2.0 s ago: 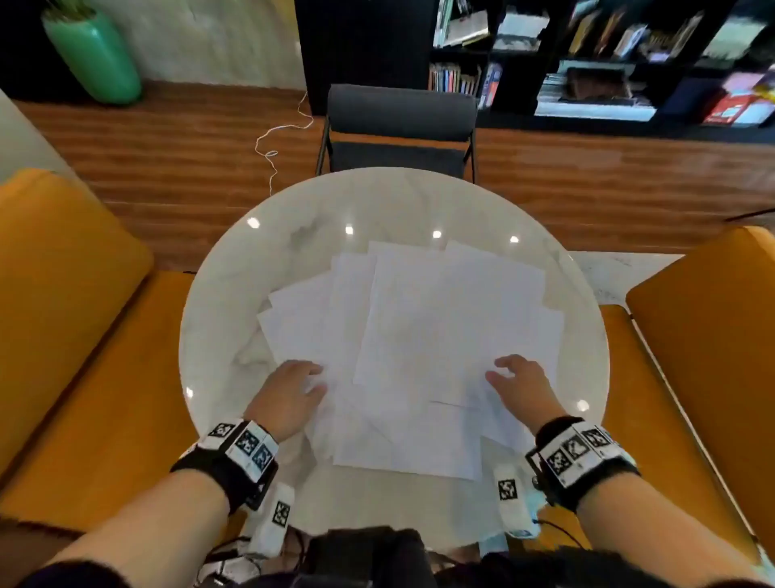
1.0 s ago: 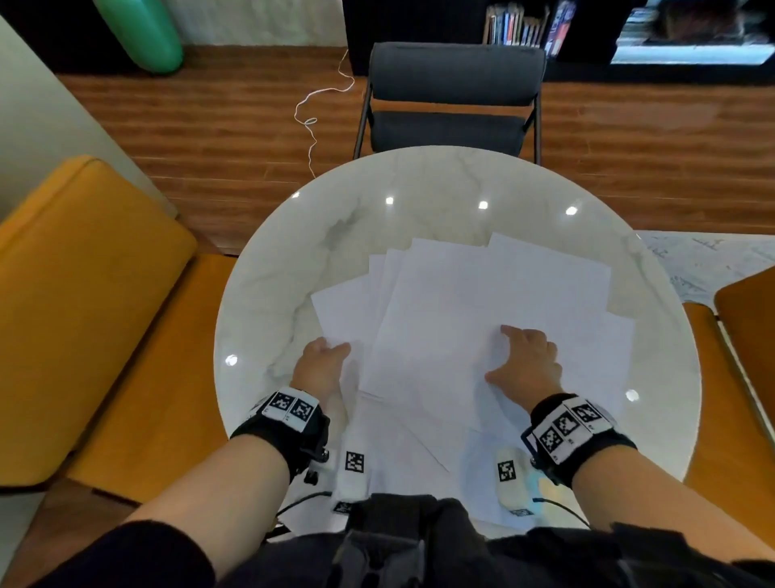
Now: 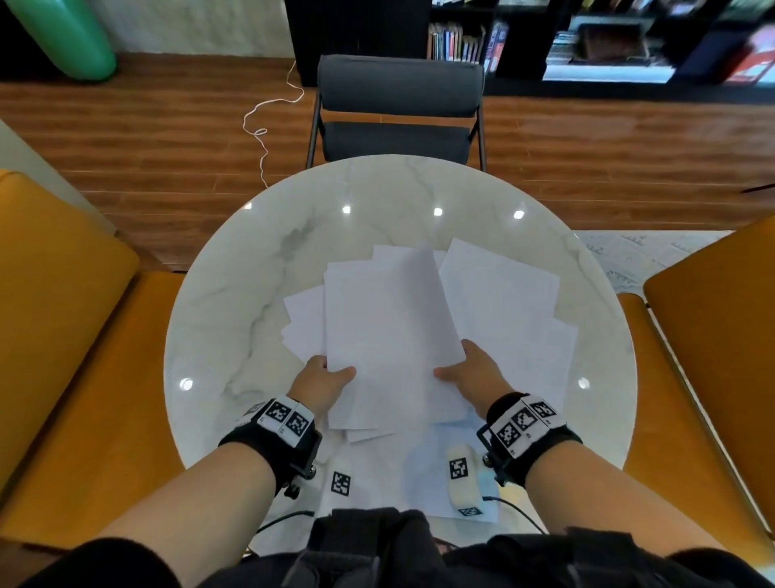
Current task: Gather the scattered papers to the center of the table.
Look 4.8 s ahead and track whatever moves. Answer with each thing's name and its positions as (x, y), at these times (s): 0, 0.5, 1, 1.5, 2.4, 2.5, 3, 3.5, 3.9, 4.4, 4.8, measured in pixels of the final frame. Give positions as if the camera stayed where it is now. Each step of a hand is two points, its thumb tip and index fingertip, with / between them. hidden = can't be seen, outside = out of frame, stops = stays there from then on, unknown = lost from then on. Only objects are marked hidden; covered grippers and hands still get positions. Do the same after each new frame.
stack of white paper sheets: (402, 352) (402, 331) (397, 379) (402, 374) (396, 366) (398, 362) (393, 373) (402, 378) (405, 377) (396, 373) (394, 372)
left hand: (359, 364)/(334, 365) (303, 339)/(303, 364) (333, 381)/(320, 367) (310, 354)/(299, 357) (329, 346)/(320, 346) (328, 343)/(292, 336) (348, 364)/(343, 349) (318, 346)/(310, 343) (323, 349)/(317, 346) (342, 353)/(331, 343) (337, 346)/(318, 345)
right hand: (435, 370)/(445, 356) (436, 366)/(440, 351) (447, 378)/(456, 367) (495, 372)/(541, 354) (445, 367)/(457, 345) (450, 369)/(455, 349) (434, 380)/(430, 354) (495, 386)/(534, 382) (510, 375)/(513, 371) (456, 347)/(454, 346) (460, 342)/(465, 353)

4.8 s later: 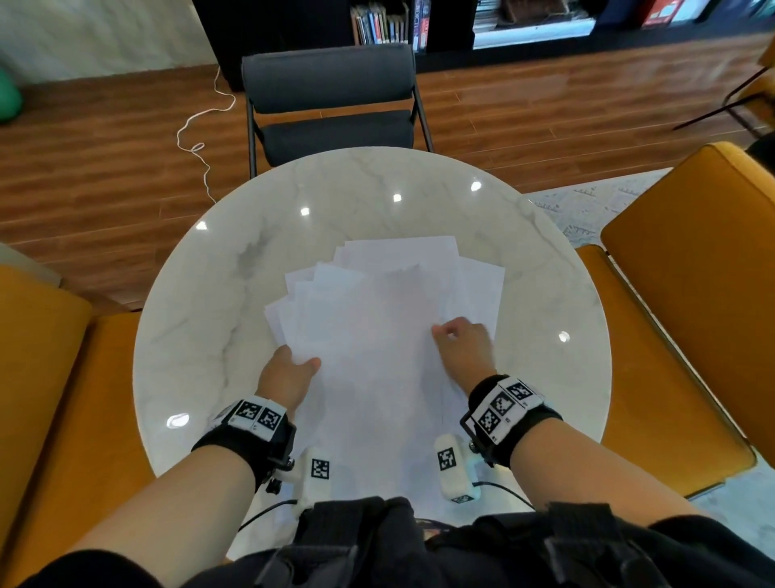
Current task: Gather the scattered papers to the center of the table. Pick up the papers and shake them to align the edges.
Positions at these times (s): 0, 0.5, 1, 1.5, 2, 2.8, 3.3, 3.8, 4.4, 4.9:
stack of white paper sheets: (378, 370) (350, 375) (371, 341) (364, 357) (364, 375) (365, 362) (365, 363) (363, 362) (381, 339) (389, 379)
left hand: (315, 356)/(296, 358) (251, 379)/(224, 377) (243, 387)/(228, 380) (267, 342)/(277, 362) (311, 374)/(297, 364) (316, 350)/(311, 345) (321, 346)/(302, 351) (318, 350)/(302, 357) (316, 307)/(314, 290) (342, 368)/(315, 347)
right hand: (437, 327)/(443, 336) (443, 342)/(454, 335) (490, 298)/(507, 295) (438, 333)/(442, 326) (425, 344)/(422, 325) (438, 343)/(463, 333) (408, 340)/(438, 329) (406, 349)/(410, 332) (429, 308)/(439, 303) (434, 361)/(450, 346)

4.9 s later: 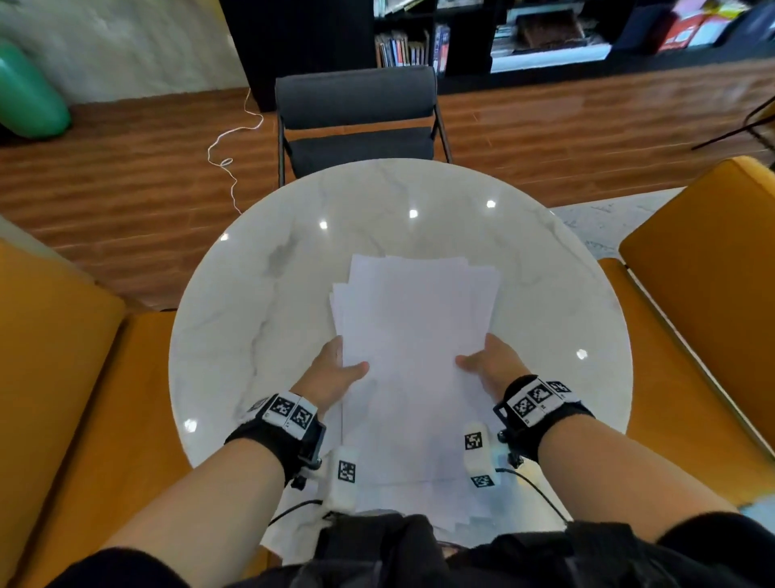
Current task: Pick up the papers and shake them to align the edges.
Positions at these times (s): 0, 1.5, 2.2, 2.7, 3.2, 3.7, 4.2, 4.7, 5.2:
stack of white paper sheets: (411, 376) (416, 240) (414, 177) (407, 265) (409, 254) (410, 269) stops
left hand: (366, 362)/(340, 343) (319, 251)/(302, 220) (325, 227)/(301, 201) (329, 284)/(317, 253) (350, 267)/(337, 237) (341, 273)/(320, 227) (330, 258)/(319, 216) (343, 279)/(328, 228) (331, 261)/(326, 230)
right hand: (454, 360)/(470, 347) (493, 268)/(503, 241) (467, 229)/(482, 212) (469, 285)/(481, 265) (459, 273)/(472, 240) (472, 264)/(497, 226) (476, 255)/(490, 212) (469, 273)/(483, 240) (473, 260)/(484, 226)

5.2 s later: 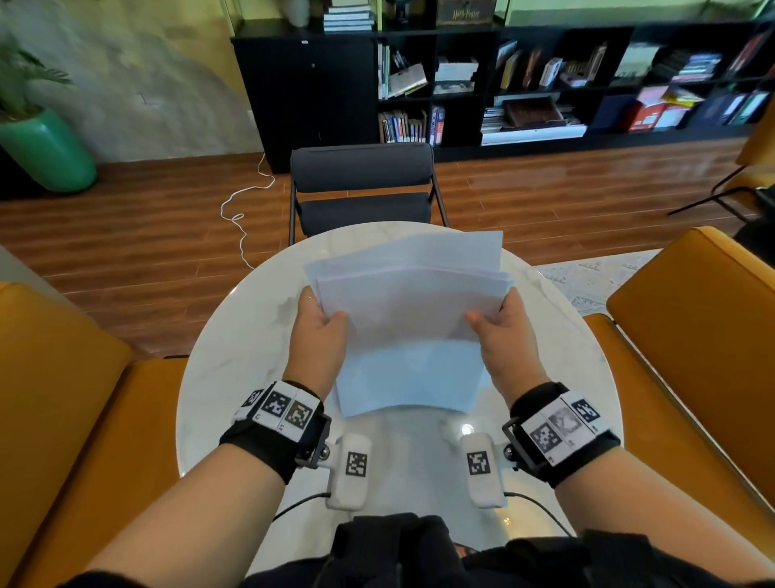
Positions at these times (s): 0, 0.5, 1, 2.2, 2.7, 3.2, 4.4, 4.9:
stack of white paper sheets: (408, 325) (407, 321) (411, 328) (418, 305) (406, 312) (402, 333) (416, 321) (416, 350)
left hand: (342, 315)/(339, 288) (342, 300)/(288, 238) (344, 303)/(350, 253) (321, 294)/(270, 257) (322, 317)/(311, 294) (322, 311)/(333, 305) (339, 344)/(335, 330) (327, 307)/(329, 280)
right hand: (466, 316)/(475, 287) (468, 301)/(523, 237) (475, 309)/(479, 270) (502, 282)/(501, 265) (485, 319)/(483, 299) (463, 313)/(478, 266) (470, 357)/(469, 341) (471, 325)/(469, 308)

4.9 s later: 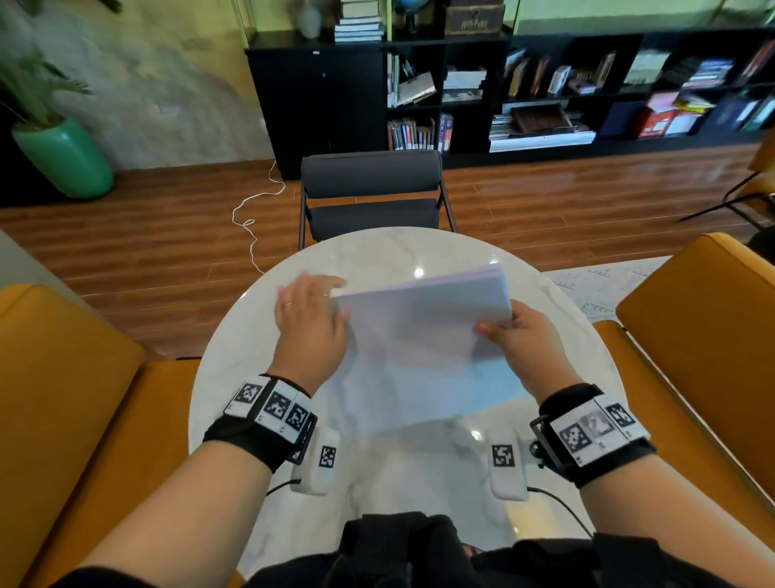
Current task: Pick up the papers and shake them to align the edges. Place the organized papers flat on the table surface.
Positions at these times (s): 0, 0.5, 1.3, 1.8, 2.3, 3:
stack of white paper sheets: (424, 352) (416, 320) (415, 346) (432, 362) (424, 364) (418, 362)
left hand: (337, 309)/(340, 282) (330, 319)/(321, 295) (331, 339)/(334, 326) (376, 343)/(340, 317) (374, 365)/(377, 353) (381, 379)/(392, 359)
right hand: (478, 328)/(476, 311) (489, 332)/(489, 309) (499, 349)/(532, 308) (489, 369)/(489, 370) (472, 372)/(476, 361) (463, 373)/(444, 357)

